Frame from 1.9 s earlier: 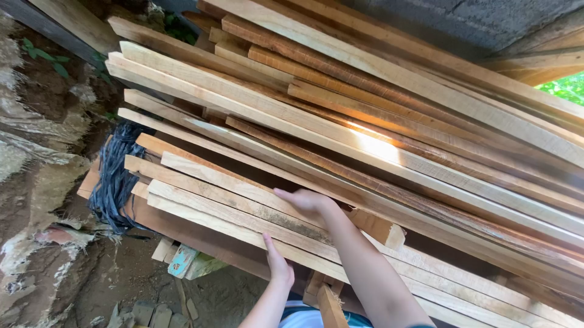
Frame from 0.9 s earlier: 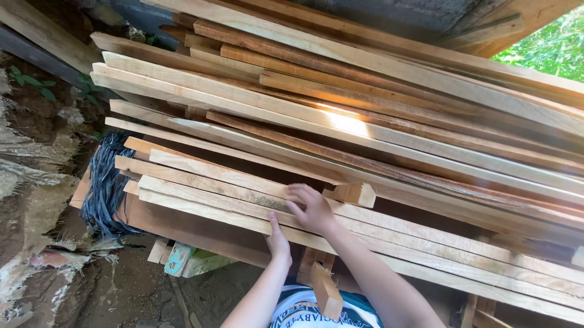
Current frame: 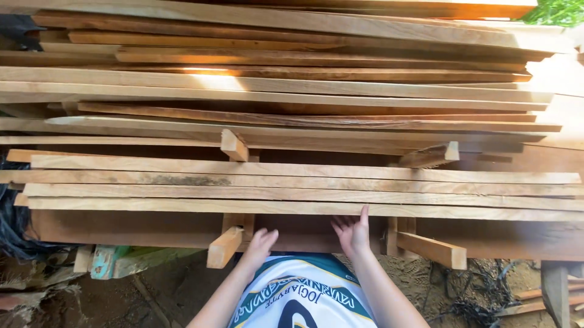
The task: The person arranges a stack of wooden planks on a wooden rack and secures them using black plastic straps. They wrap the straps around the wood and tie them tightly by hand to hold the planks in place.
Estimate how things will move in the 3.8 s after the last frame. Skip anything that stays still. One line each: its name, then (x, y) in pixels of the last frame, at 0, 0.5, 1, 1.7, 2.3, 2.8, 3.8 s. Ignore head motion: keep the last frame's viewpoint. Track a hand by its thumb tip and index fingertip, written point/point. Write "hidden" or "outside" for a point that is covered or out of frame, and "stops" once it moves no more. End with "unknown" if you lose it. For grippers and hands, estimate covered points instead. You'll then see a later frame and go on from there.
left hand: (275, 232)/(266, 230) (266, 184)/(273, 197) (269, 182)/(266, 195) (286, 209)/(280, 216) (297, 217)/(306, 186) (296, 215)/(305, 184) (270, 197)/(265, 174)
right hand: (369, 207)/(350, 210) (380, 190)/(357, 193) (380, 199)/(367, 198) (342, 212)/(337, 226) (319, 219)/(324, 184) (323, 219)/(321, 177) (261, 201)/(262, 176)

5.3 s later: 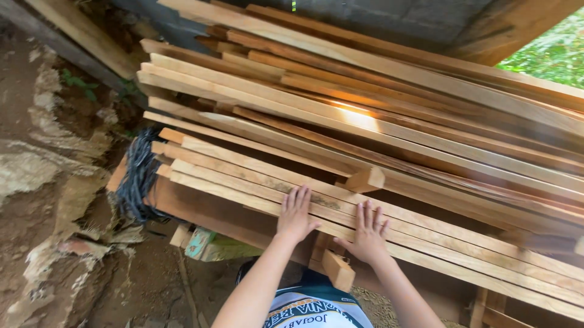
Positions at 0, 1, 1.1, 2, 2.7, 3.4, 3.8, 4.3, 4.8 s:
left hand: (320, 225)/(309, 191) (192, 178)/(193, 176) (165, 172)/(167, 169) (147, 171)/(146, 168) (146, 178)/(146, 178) (152, 181)/(153, 177) (152, 180)/(156, 179) (155, 182)/(152, 180) (161, 184)/(159, 180)
right hand: (335, 241)/(360, 204) (203, 182)/(217, 157) (200, 178)/(205, 159) (152, 165)/(164, 161) (142, 164)/(148, 150) (160, 166)/(167, 175) (181, 173)/(178, 176) (163, 177)/(181, 167) (152, 167)/(155, 166)

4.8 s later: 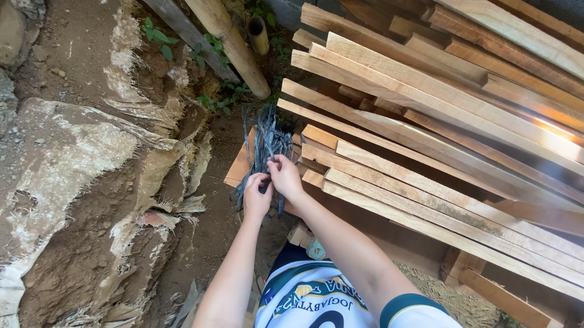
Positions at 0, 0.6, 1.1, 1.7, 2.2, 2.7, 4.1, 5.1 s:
black plastic strap: hidden hidden hidden hidden hidden hidden (286, 183) (283, 164)
black plastic strap: (272, 159) (320, 107) (287, 168) hidden hidden hidden hidden hidden
left hand: (273, 183)/(270, 178) (278, 189)/(274, 180) (277, 186)/(271, 181) (265, 177)/(260, 173) (266, 177)/(265, 173) (281, 187)/(273, 174) (264, 174)/(260, 171) (266, 175)/(262, 172)
right hand: (267, 164)/(266, 162) (324, 112)/(314, 109) (295, 160)/(288, 161) (284, 166)/(282, 159) (262, 168)/(274, 154) (297, 120)/(288, 117) (290, 177)/(294, 176) (279, 168)/(273, 157)

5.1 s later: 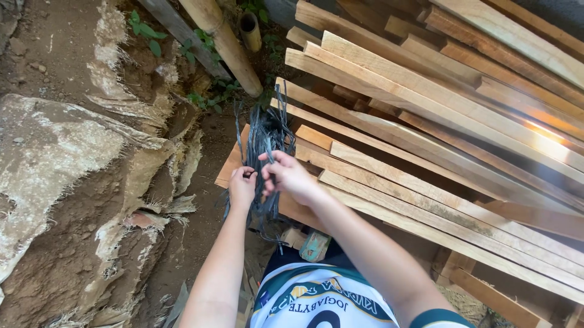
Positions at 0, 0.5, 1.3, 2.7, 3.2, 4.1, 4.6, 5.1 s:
black plastic strap: (271, 162) (412, 172) (434, 226) (411, 228) (468, 247) (436, 232) (463, 204) (440, 219)
left hand: (256, 174)/(252, 172) (258, 179)/(256, 176) (362, 224)/(376, 222) (384, 244)/(383, 247) (434, 265)/(437, 272) (435, 237)/(443, 241) (474, 265)/(466, 280) (471, 200)/(458, 195)
right hand: (267, 166)/(261, 155) (400, 160)/(395, 165) (421, 181)/(413, 190) (443, 199)/(439, 205) (504, 204)/(495, 223) (449, 227)/(447, 211) (450, 206)/(445, 202) (442, 211)/(437, 211)

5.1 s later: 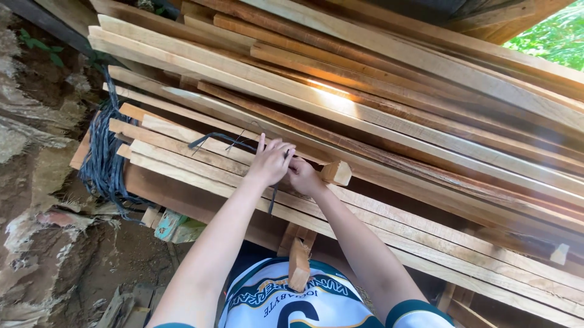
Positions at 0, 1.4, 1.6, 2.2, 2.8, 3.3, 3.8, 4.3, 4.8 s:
left hand: (292, 151)/(293, 150) (272, 166)/(274, 166) (259, 174)/(260, 177) (283, 171)/(284, 166) (278, 173)/(286, 166) (284, 172)/(285, 171) (280, 171)/(280, 172) stops
right hand: (283, 169)/(279, 169) (287, 156)/(286, 170) (287, 157)/(286, 168) (291, 155)/(288, 165) (291, 152)/(288, 162) (289, 152)/(288, 160) (287, 174)/(281, 165) (288, 171)/(283, 173) (288, 174)/(284, 174)

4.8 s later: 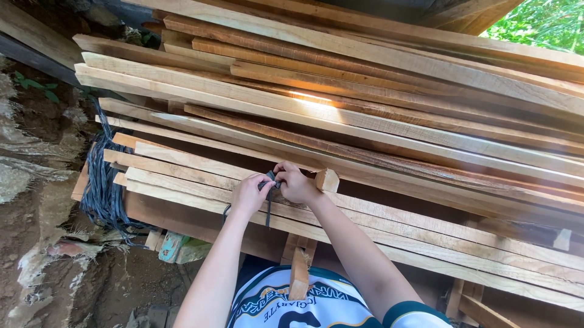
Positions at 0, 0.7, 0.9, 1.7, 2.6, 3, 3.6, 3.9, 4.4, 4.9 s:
black plastic strap: (271, 187) (275, 185) (276, 185) (279, 179) (278, 186) (280, 191) (282, 188) (277, 191) (282, 183) (283, 186)
left hand: (271, 185)/(271, 184) (277, 182)/(274, 184) (279, 181)/(274, 190) (276, 189)/(275, 205) (276, 190)/(272, 209) (281, 176)/(287, 185) (280, 196)/(287, 209) (272, 174)/(285, 187) (278, 184)/(276, 187) (278, 193)/(281, 197)
right hand: (282, 184)/(278, 184) (279, 173)/(276, 175) (283, 166)/(281, 175) (285, 163)/(282, 171) (279, 175)/(284, 178) (284, 171)/(287, 175) (285, 172)/(286, 175) (286, 170)/(290, 175) (284, 169)/(284, 172) (282, 171)/(285, 172)

